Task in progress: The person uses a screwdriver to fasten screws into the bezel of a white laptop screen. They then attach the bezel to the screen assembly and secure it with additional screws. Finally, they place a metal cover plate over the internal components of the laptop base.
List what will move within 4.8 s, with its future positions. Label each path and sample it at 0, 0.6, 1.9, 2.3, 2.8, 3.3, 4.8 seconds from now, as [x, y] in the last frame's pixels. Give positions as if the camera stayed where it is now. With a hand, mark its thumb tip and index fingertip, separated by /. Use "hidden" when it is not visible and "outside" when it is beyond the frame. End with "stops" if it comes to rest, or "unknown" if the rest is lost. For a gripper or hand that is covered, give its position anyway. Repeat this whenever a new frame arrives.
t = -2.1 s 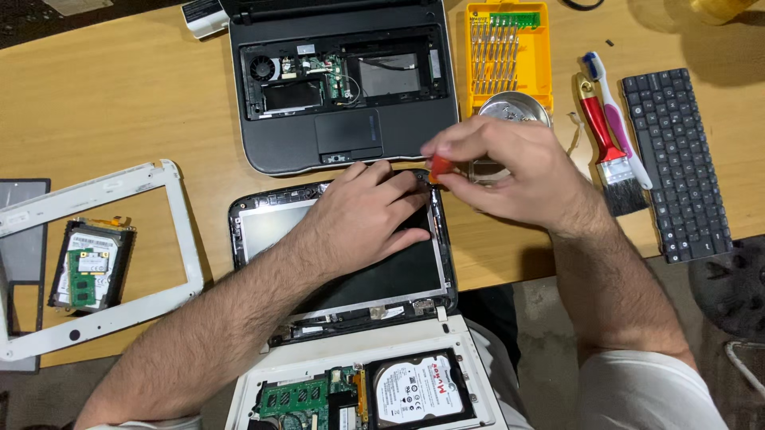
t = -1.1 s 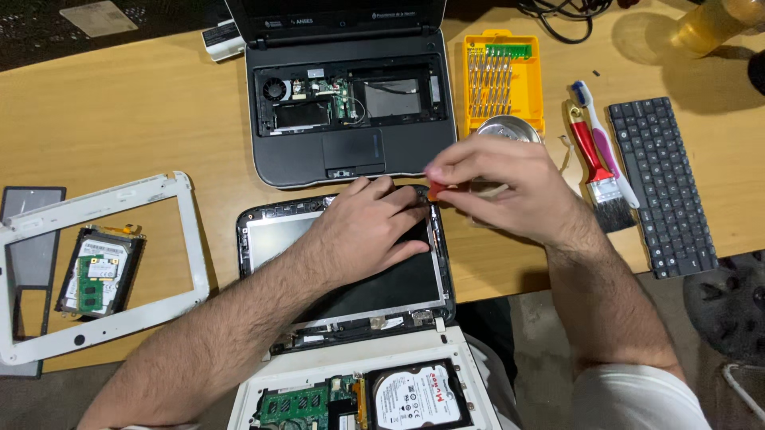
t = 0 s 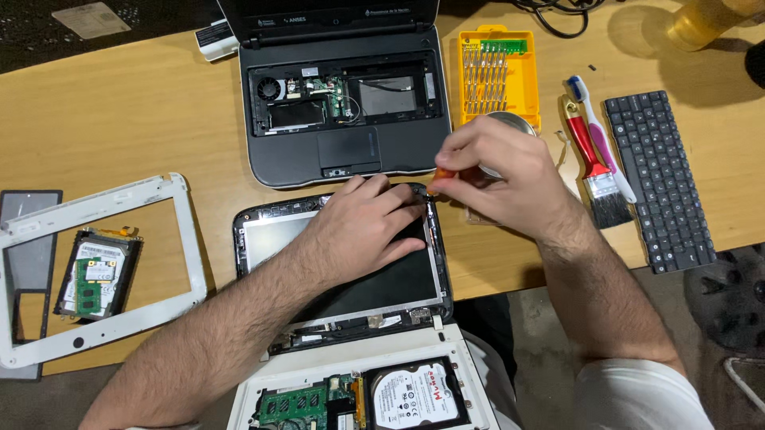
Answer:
orange-red screwdriver: [441, 178] [434, 183] [445, 164] [422, 204] [417, 206] [348, 191] [243, 184]
left hand: [424, 243]/[417, 211] [423, 244]/[417, 213] [376, 268]/[389, 220] [390, 264]/[387, 225] [392, 262]/[386, 224] [223, 190]/[236, 182] [234, 225]/[229, 233]
right hand: [429, 181]/[436, 167] [434, 184]/[433, 173] [436, 173]/[437, 125] [421, 208]/[412, 183] [418, 211]/[407, 186] [348, 183]/[345, 157] [238, 172]/[241, 155]

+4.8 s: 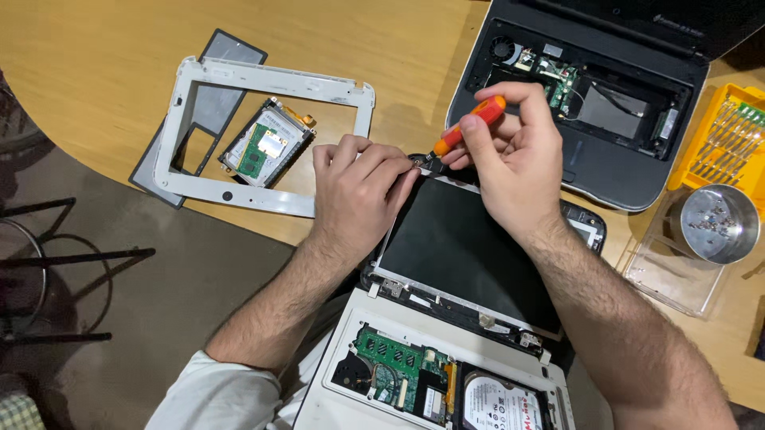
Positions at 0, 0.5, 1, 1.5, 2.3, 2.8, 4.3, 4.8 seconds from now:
orange-red screwdriver: [464, 130] [464, 131] [462, 133] [460, 135] [430, 137] stops
left hand: [417, 161]/[409, 167] [416, 161]/[409, 167] [417, 163]/[410, 167] [397, 175]/[393, 170] [409, 204]/[407, 195] [414, 206]/[402, 191] [417, 209]/[405, 179] [417, 209]/[406, 180]
right hand: [468, 116]/[481, 102] [467, 119]/[478, 103] [463, 124]/[476, 107] [462, 125]/[473, 108] [426, 133]/[434, 106] [425, 136]/[431, 108] [424, 139]/[424, 112] [426, 138]/[423, 113]

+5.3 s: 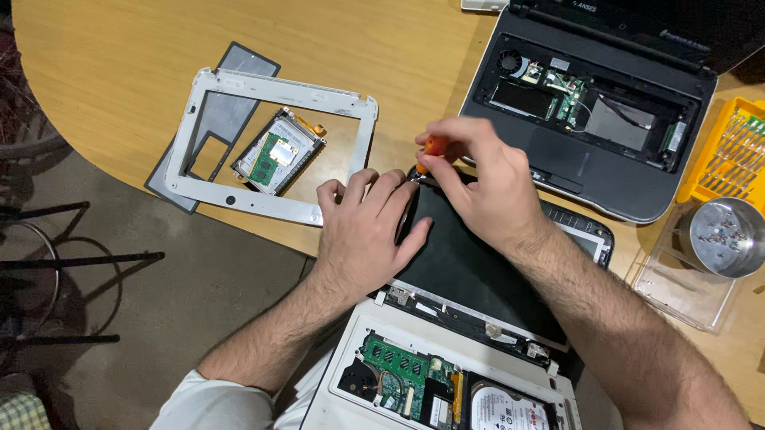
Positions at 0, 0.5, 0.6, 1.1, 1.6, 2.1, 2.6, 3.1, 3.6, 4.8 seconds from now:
orange-red screwdriver: [430, 153] [414, 158] [411, 158] [416, 159] [426, 154] [423, 152] [429, 151] [422, 153] [424, 159] outside
left hand: [426, 218]/[415, 188] [425, 216]/[414, 189] [424, 217]/[413, 190] [426, 216]/[413, 189] [425, 217]/[415, 190] [426, 219]/[415, 189] [426, 218]/[415, 189] [425, 219]/[415, 189] [424, 218]/[418, 187] [450, 238]/[453, 219]
right hand: [423, 154]/[426, 125] [404, 165]/[404, 143] [406, 163]/[397, 142] [408, 160]/[411, 142] [409, 158]/[423, 135] [416, 157]/[420, 134] [416, 160]/[423, 137] [410, 164]/[412, 140] [412, 171]/[422, 147] outside

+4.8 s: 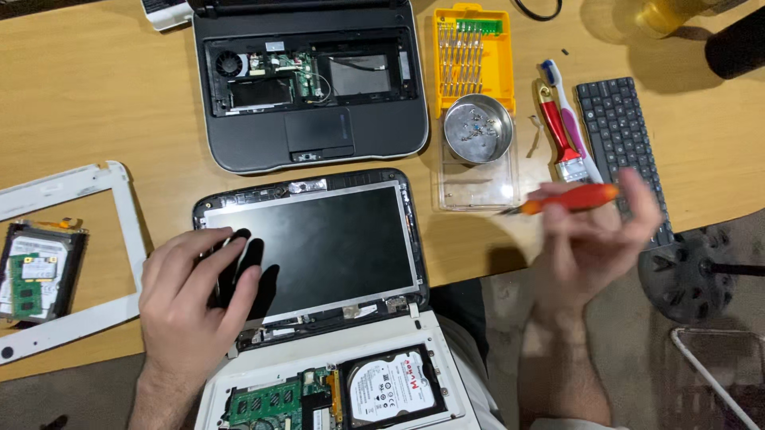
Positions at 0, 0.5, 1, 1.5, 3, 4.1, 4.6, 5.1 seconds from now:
orange-red screwdriver: [564, 201] [560, 182] [577, 185] [464, 238] [455, 236] [458, 258] [450, 272] [444, 275]
left hand: [250, 261]/[239, 244] [268, 263]/[260, 247] [336, 312]/[359, 277] [382, 296]/[409, 286] [394, 290]/[417, 281] [388, 296]/[412, 286] [387, 295]/[413, 288] [382, 298]/[413, 287]
right hand: [564, 198]/[621, 184] [549, 178]/[597, 158] [577, 180]/[631, 167] [455, 241]/[488, 206] [447, 243]/[474, 209] [446, 269]/[492, 246] [441, 295]/[477, 263] [442, 287]/[459, 267]

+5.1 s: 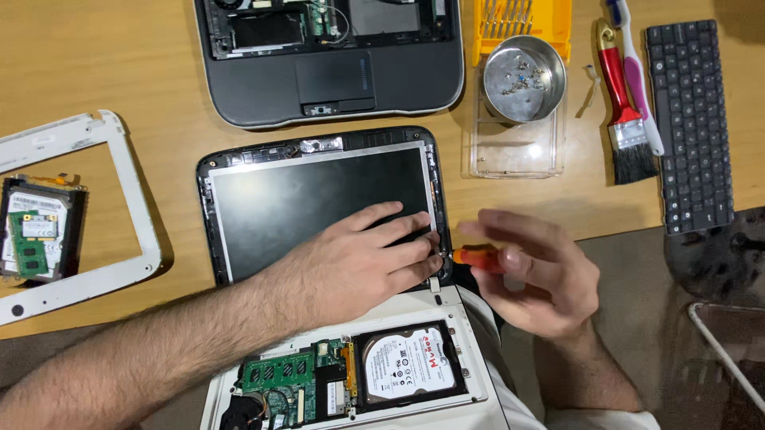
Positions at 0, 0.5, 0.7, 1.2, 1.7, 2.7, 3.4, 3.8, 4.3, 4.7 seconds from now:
orange-red screwdriver: [478, 257] [474, 259] [473, 257] [476, 258] [475, 259] [478, 266] [541, 207] [519, 213] [527, 210] [539, 222]
white screen bezel: [38, 221] [38, 221] [38, 221] [38, 221] [38, 221] [38, 221] [38, 221] [45, 224] outside outside
left hand: [403, 274]/[438, 263] [405, 271]/[436, 261] [405, 270]/[437, 262] [402, 274]/[440, 260] [405, 273]/[438, 258] [406, 272]/[440, 257] [206, 292]/[190, 278] [149, 280]/[117, 271] outside unknown
right hand: [472, 267]/[499, 251] [458, 264]/[498, 259] [466, 263]/[497, 263] [462, 265]/[504, 265] [464, 275]/[499, 263] [462, 275]/[503, 273] [517, 212]/[533, 172] [504, 214]/[510, 189] [509, 210]/[527, 190] [514, 220]/[514, 230]

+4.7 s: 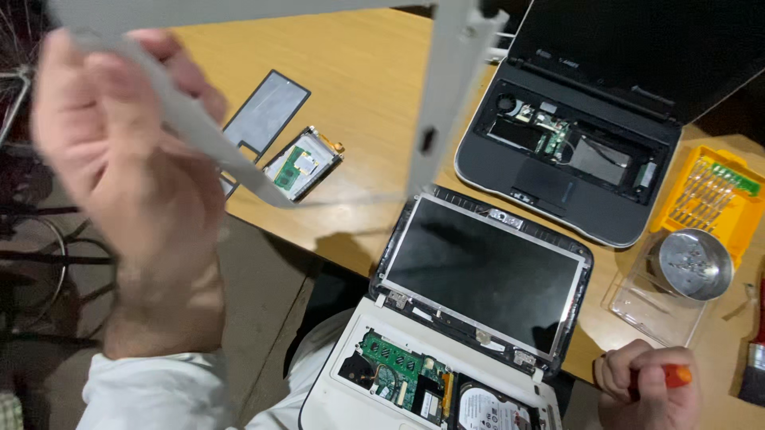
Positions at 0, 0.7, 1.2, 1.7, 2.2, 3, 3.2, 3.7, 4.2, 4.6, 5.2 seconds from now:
orange-red screwdriver: [672, 376] [691, 363] [652, 374] [625, 367] [602, 372] [592, 403] [593, 408] [609, 393] [600, 394] [615, 345] [600, 308]
white screen bezel: [281, 90] [499, 258] [512, 267] [498, 265] [482, 269] [472, 267] [470, 267] [473, 268] [481, 272] [511, 214] [526, 200]
white laptop: [460, 338] [460, 338] [460, 338] [452, 341] [455, 337] [455, 339] [455, 339] [457, 340] [462, 348] [482, 296] [479, 264]
left hand: [110, 57]/[134, 65] [637, 187]/[579, 199] [457, 201]/[455, 155] [375, 279]/[370, 277] [381, 290]/[373, 266] [378, 294]/[377, 264] [377, 292]/[378, 266] [374, 290]/[376, 258] [375, 299]/[379, 263] [396, 247]/[405, 213] [394, 211]/[401, 183]
right hand: [646, 362]/[642, 371] [651, 349]/[671, 305] [595, 347]/[638, 316] [575, 347]/[605, 318] [554, 358]/[592, 325] [555, 375]/[566, 368] [557, 381]/[566, 375] [553, 376]/[585, 346] [561, 378]/[575, 342] [577, 328]/[602, 295] [574, 302]/[593, 275]

